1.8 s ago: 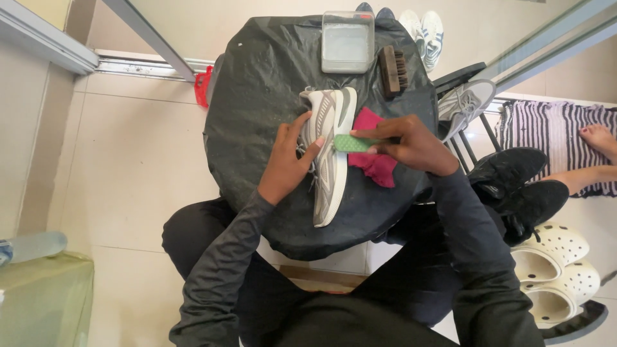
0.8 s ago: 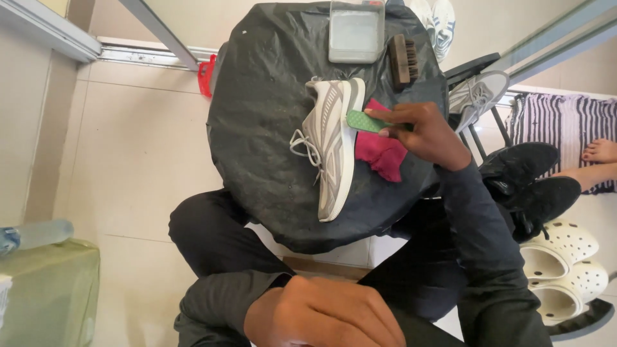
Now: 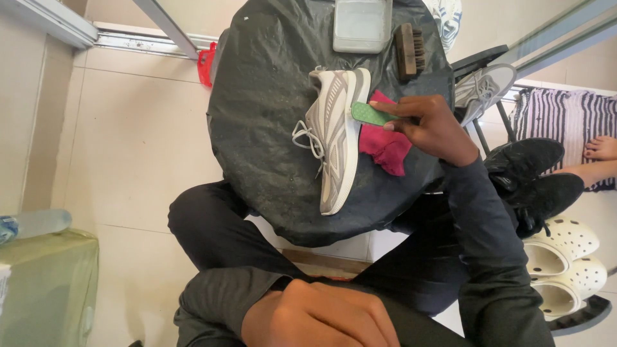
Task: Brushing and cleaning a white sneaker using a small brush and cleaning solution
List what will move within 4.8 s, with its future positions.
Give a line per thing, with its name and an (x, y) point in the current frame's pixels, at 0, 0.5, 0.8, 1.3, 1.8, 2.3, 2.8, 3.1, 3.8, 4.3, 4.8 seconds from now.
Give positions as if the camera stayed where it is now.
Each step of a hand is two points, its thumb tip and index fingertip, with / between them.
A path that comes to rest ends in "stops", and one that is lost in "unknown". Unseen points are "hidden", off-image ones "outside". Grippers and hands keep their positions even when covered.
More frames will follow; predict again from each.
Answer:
small green brush: (376, 117) (374, 118) (375, 118) (377, 116) (376, 112) (378, 89) (369, 116) (370, 120) (376, 95) (369, 128) (379, 102)
left hand: outside (335, 113)/(331, 88) (333, 103)/(322, 89) (331, 101)/(324, 96) (334, 101)/(328, 97) (327, 100)/(325, 102) (319, 102)/(323, 100) (323, 100)/(326, 107) stops
right hand: (382, 125)/(373, 105) (381, 129)/(373, 108) (380, 128)/(373, 108) (384, 127)/(374, 104) (380, 123)/(373, 105) (384, 102)/(379, 79) (374, 128)/(367, 108) (373, 133)/(365, 110) (381, 108)/(373, 85) (373, 140)/(362, 119) (383, 114)/(378, 92)

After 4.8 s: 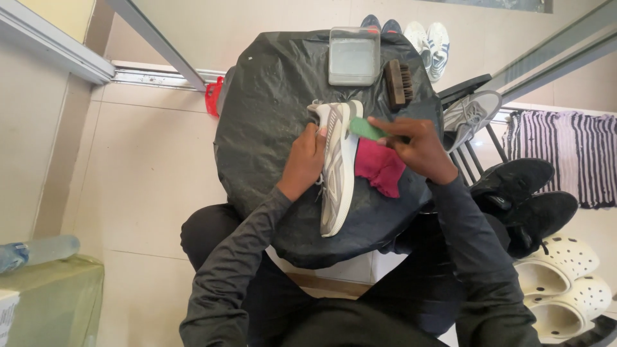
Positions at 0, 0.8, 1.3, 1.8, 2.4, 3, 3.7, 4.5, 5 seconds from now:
small green brush: (373, 132) (373, 148) (374, 151) (380, 122) (367, 137) (367, 142) (376, 125) (383, 127) (381, 135)
right hand: (377, 142)/(372, 123) (376, 156)/(367, 136) (379, 159)/(368, 142) (386, 132)/(380, 114) (373, 142)/(366, 125) (371, 149)/(363, 131) (379, 139)/(375, 114) (390, 138)/(384, 116) (389, 146)/(385, 127)

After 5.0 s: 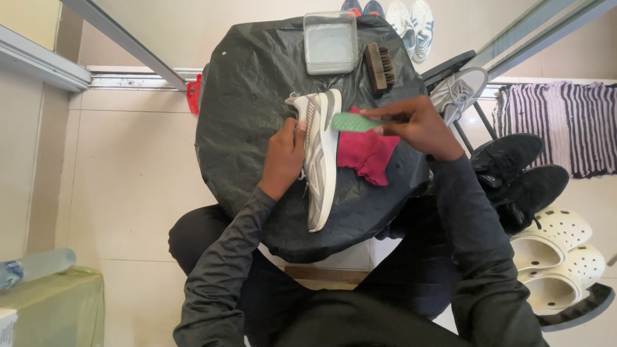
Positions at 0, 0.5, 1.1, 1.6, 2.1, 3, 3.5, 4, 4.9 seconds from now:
small green brush: (361, 122) (358, 135) (358, 144) (360, 137) (357, 124) (352, 126) (347, 145) (350, 118) (350, 114)
right hand: (370, 134)/(363, 114) (370, 141)/(365, 124) (366, 152)/(359, 134) (371, 144)/(366, 129) (366, 132)/(360, 116) (360, 134)/(352, 116) (356, 151)/(347, 135) (358, 129)/(353, 111) (356, 124)/(352, 108)

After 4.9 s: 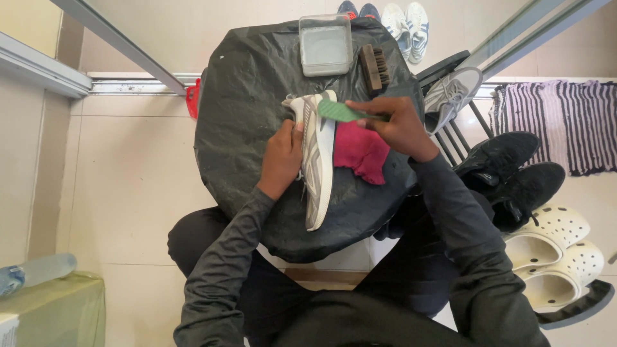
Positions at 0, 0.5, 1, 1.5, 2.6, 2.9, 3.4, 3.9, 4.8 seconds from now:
small green brush: (345, 114) (342, 141) (347, 120) (351, 126) (351, 144) (349, 143) (353, 126) stops
right hand: (351, 123)/(346, 108) (349, 146)/(340, 128) (356, 128)/(349, 111) (360, 133)/(353, 117) (360, 150)/(351, 136) (360, 150)/(350, 135) (363, 132)/(355, 119) stops

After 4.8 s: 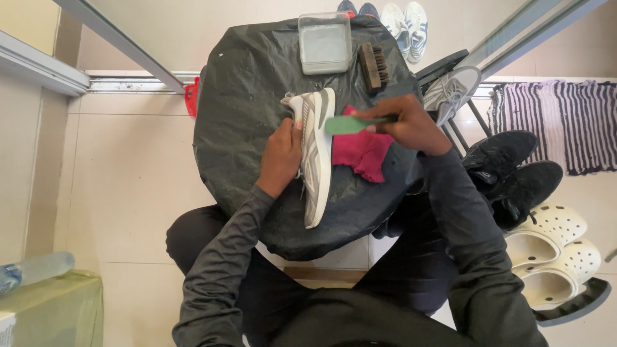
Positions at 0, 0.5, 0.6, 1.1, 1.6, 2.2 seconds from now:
small green brush: (353, 124) (352, 143) (354, 127) (347, 146) (344, 123) (345, 141)
left hand: (296, 121)/(298, 137) (316, 126)/(298, 124) stops
right hand: (362, 129)/(354, 115) (363, 147)/(353, 135) (363, 134)/(356, 121) (358, 152)/(348, 138) (355, 129)/(346, 115) (356, 144)/(347, 132)

